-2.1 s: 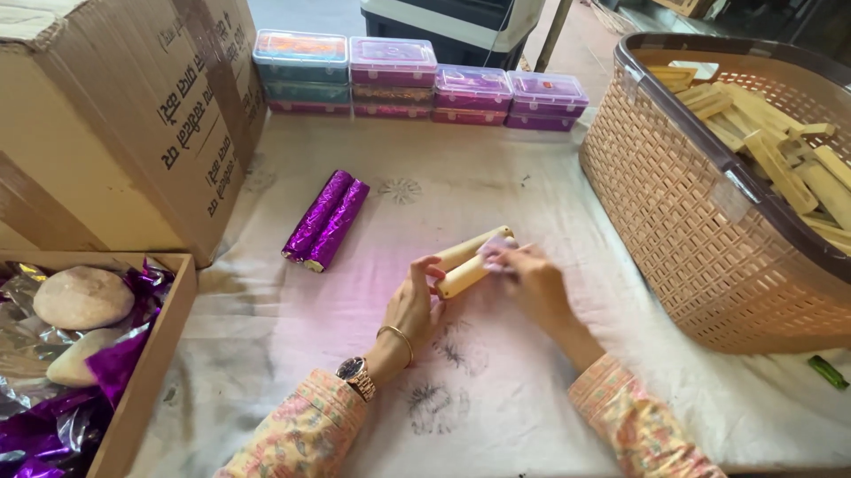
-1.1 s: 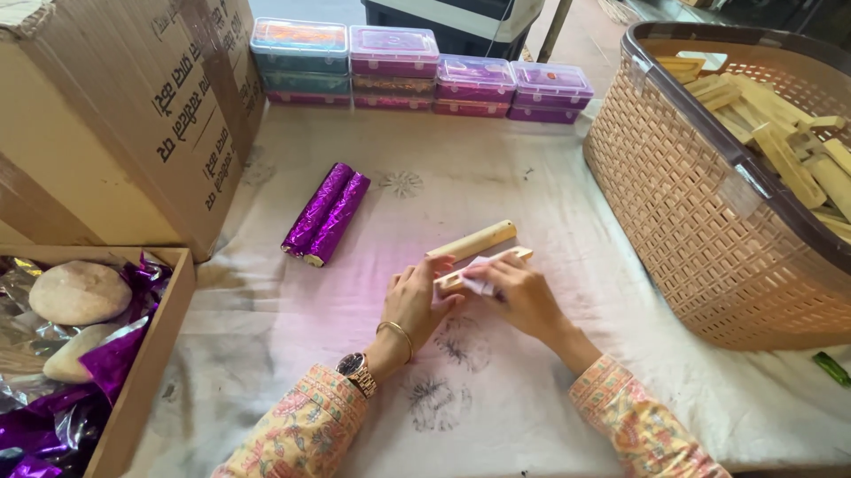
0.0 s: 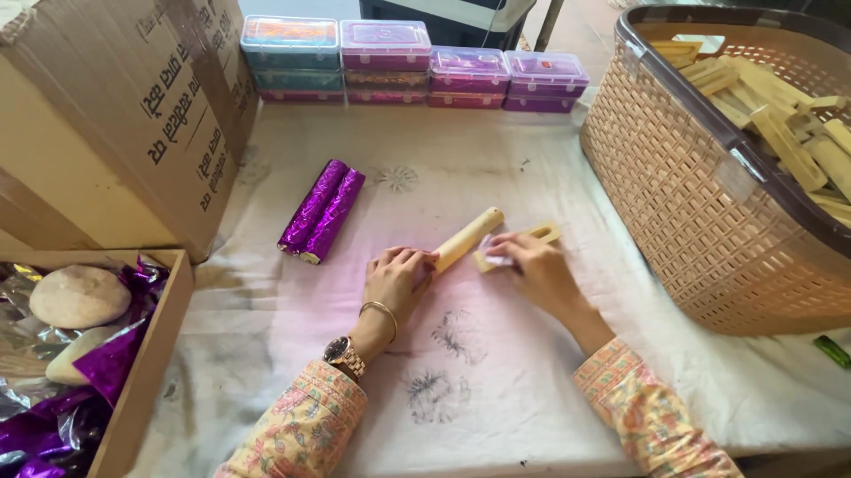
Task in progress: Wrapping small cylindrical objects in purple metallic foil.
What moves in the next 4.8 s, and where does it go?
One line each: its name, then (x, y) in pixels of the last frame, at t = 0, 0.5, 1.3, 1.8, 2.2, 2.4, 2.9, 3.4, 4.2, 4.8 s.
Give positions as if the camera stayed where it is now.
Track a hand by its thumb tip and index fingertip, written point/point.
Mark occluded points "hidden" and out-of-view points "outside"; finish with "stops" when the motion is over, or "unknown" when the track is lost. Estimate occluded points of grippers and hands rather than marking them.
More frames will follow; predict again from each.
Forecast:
slotted wooden half-cylinder: (467, 239) (464, 250) (468, 261) (473, 260) (469, 262) (470, 261) (470, 262) (473, 262) (483, 255) (481, 254)
slotted wooden half-cylinder: (521, 244) (563, 233) stops
small pale pink cloth: (495, 251) (467, 272) (490, 238) (501, 238) (483, 247) (496, 245) (496, 249) (501, 243) (455, 284) (456, 282)
left hand: (434, 279)/(434, 255) (440, 283)/(429, 265) (448, 297)/(436, 257) stops
right hand: (501, 266)/(492, 254) (477, 278)/(467, 263) (488, 265)/(473, 244) (498, 256)/(486, 244) (486, 265)/(472, 252) (492, 264)/(482, 247) (492, 263)/(483, 248) (500, 258)/(488, 244) (463, 306)/(440, 282) (461, 297)/(445, 281)

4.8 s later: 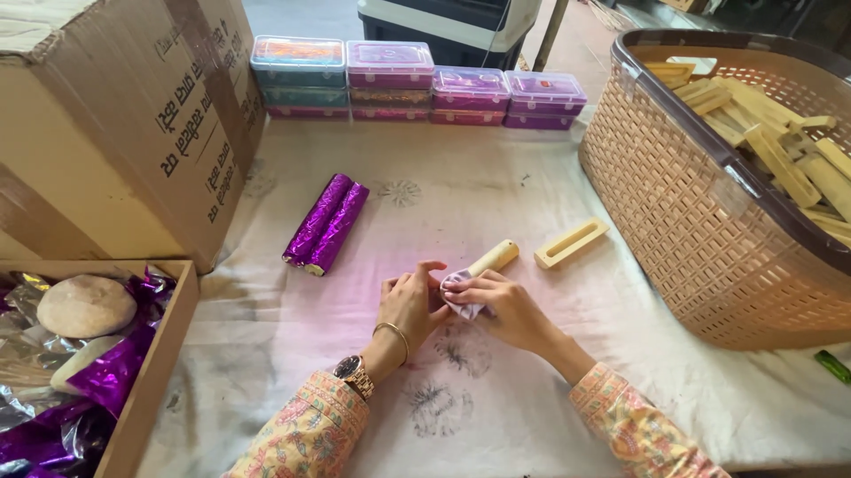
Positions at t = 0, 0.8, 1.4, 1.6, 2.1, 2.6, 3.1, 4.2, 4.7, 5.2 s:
slotted wooden half-cylinder: (485, 266) (476, 272) (476, 266) (473, 268) (478, 268) (482, 269) (476, 272) (476, 275) (472, 278) (482, 266)
small pale pink cloth: (460, 293) (502, 253) (508, 248) (494, 256) (508, 247) (499, 269) (497, 251) (503, 261) (488, 272) (458, 271)
left hand: (453, 309)/(441, 267) (454, 307)/(442, 266) (449, 297)/(436, 276) (444, 294)/(440, 269) (440, 296)/(445, 264) (458, 307)/(455, 288) (450, 303)/(432, 267) (450, 309)/(440, 276) stops
right hand: (465, 309)/(450, 293) (496, 263)/(490, 250) (511, 261)/(500, 246) (493, 273)/(478, 258) (509, 259)/(498, 244) (498, 277)/(491, 267) (504, 269)/(485, 252) (497, 277)/(491, 272) (490, 287)/(479, 280) (472, 296)/(448, 279)

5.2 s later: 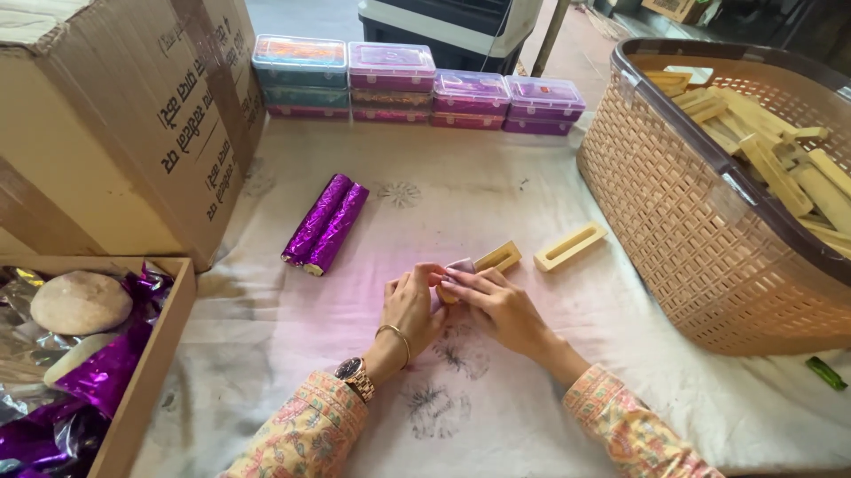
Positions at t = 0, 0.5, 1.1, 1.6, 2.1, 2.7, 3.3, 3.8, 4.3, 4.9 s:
small pale pink cloth: (459, 272) (464, 286) (462, 292) (458, 280) (476, 283) (489, 286) (462, 275) (479, 268) (500, 263) (493, 270)
right hand: (472, 297)/(449, 280) (475, 301)/(463, 288) (471, 306)/(458, 293) (471, 295)/(456, 277) (479, 294)/(469, 283) (485, 287)/(475, 281) (474, 297)/(455, 273) (482, 290)/(469, 273) (496, 275)/(491, 265) (497, 277)/(489, 271)

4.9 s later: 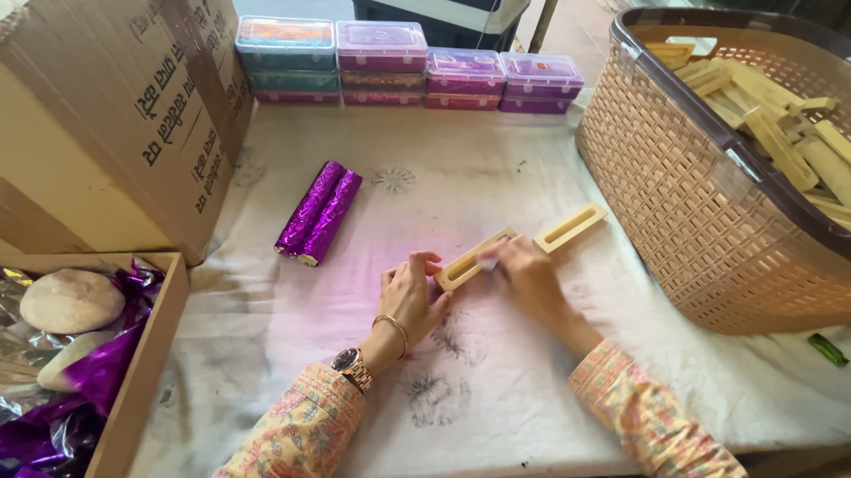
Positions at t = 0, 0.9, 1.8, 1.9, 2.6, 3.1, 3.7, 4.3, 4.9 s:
small pale pink cloth: (491, 258) (475, 249) (473, 261) (464, 267) (464, 271) (453, 276) (452, 275) (449, 270) (461, 265)
left hand: (448, 296)/(434, 259) (442, 281)/(434, 268) (456, 294)/(437, 255) (455, 294)/(437, 256) (456, 301)/(441, 260) (454, 301)/(440, 259) (457, 302)/(439, 259) (453, 300)/(437, 255) (444, 279)/(436, 258)
right hand: (494, 264)/(487, 258) (475, 272)/(465, 248) (479, 278)/(464, 262) (469, 288)/(455, 269) (472, 287)/(466, 279) (463, 295)/(447, 286) (461, 301)/(443, 286) (464, 291)/(446, 276) (471, 278)/(461, 264)

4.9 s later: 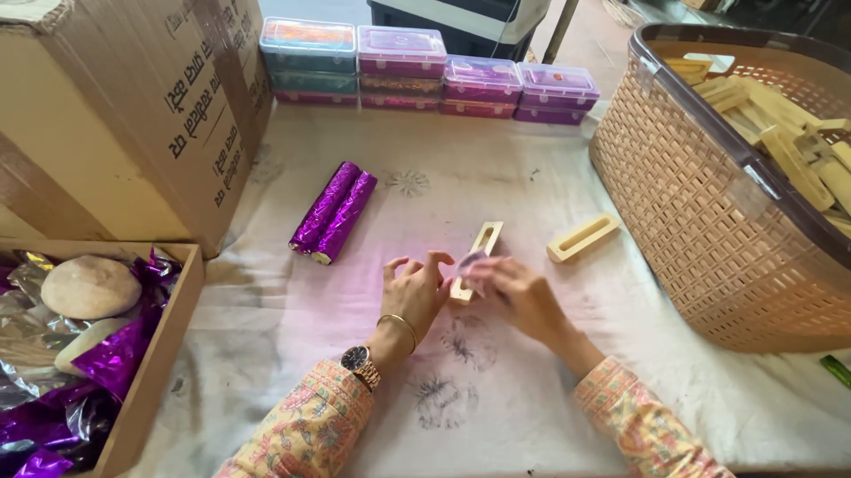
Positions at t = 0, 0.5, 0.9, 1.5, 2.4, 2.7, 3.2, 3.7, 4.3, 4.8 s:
slotted wooden half-cylinder: (476, 260) (475, 263) (482, 263) (487, 264) (483, 267) (493, 264) (496, 261) (481, 264) (474, 259) (484, 277)
slotted wooden half-cylinder: (582, 236) (582, 236) (582, 236) (582, 236) (582, 236) (582, 236) (582, 236) (582, 236) (576, 234) (489, 267)
small pale pink cloth: (472, 268) (476, 280) (500, 255) (483, 254) (510, 248) (458, 276) (471, 267) (609, 212) (632, 253) (632, 253)
left hand: (453, 281)/(446, 260) (469, 306)/(455, 262) (463, 295)/(452, 258) (458, 291)/(450, 256) (461, 293)/(449, 255) (457, 297)/(449, 257) (458, 295)/(449, 256) (452, 286)/(440, 253) (441, 278)/(433, 251) (441, 285)/(439, 245)
right hand: (481, 282)/(472, 267) (476, 299)/(468, 287) (494, 281)/(490, 264) (483, 275)/(478, 264) (509, 272)/(501, 261) (473, 294)/(461, 284) (487, 287)/(471, 275) (593, 237)/(584, 224) (565, 256)/(553, 226) (518, 267)/(521, 249)

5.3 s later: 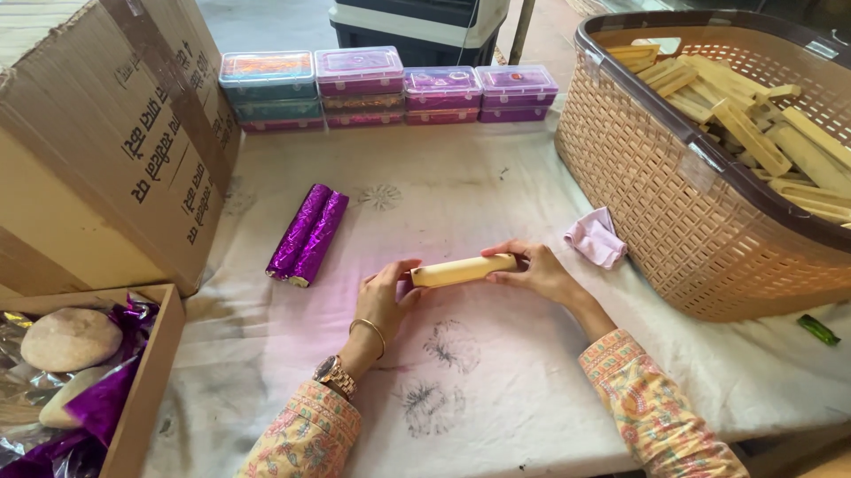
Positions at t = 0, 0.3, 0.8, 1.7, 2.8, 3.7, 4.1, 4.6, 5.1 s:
purple metallic foil sheet: hidden hidden hidden hidden outside outside outside outside (379, 259)
left hand: (420, 290)/(417, 262) (420, 290)/(406, 254) (412, 285)/(399, 256) (428, 296)/(399, 250) outside (8, 408)/outside outside (13, 326)/outside (396, 307)/(400, 285)
right hand: (491, 281)/(484, 254) (493, 280)/(484, 253) (494, 281)/(487, 251) (492, 288)/(488, 242) (496, 281)/(496, 222) stops

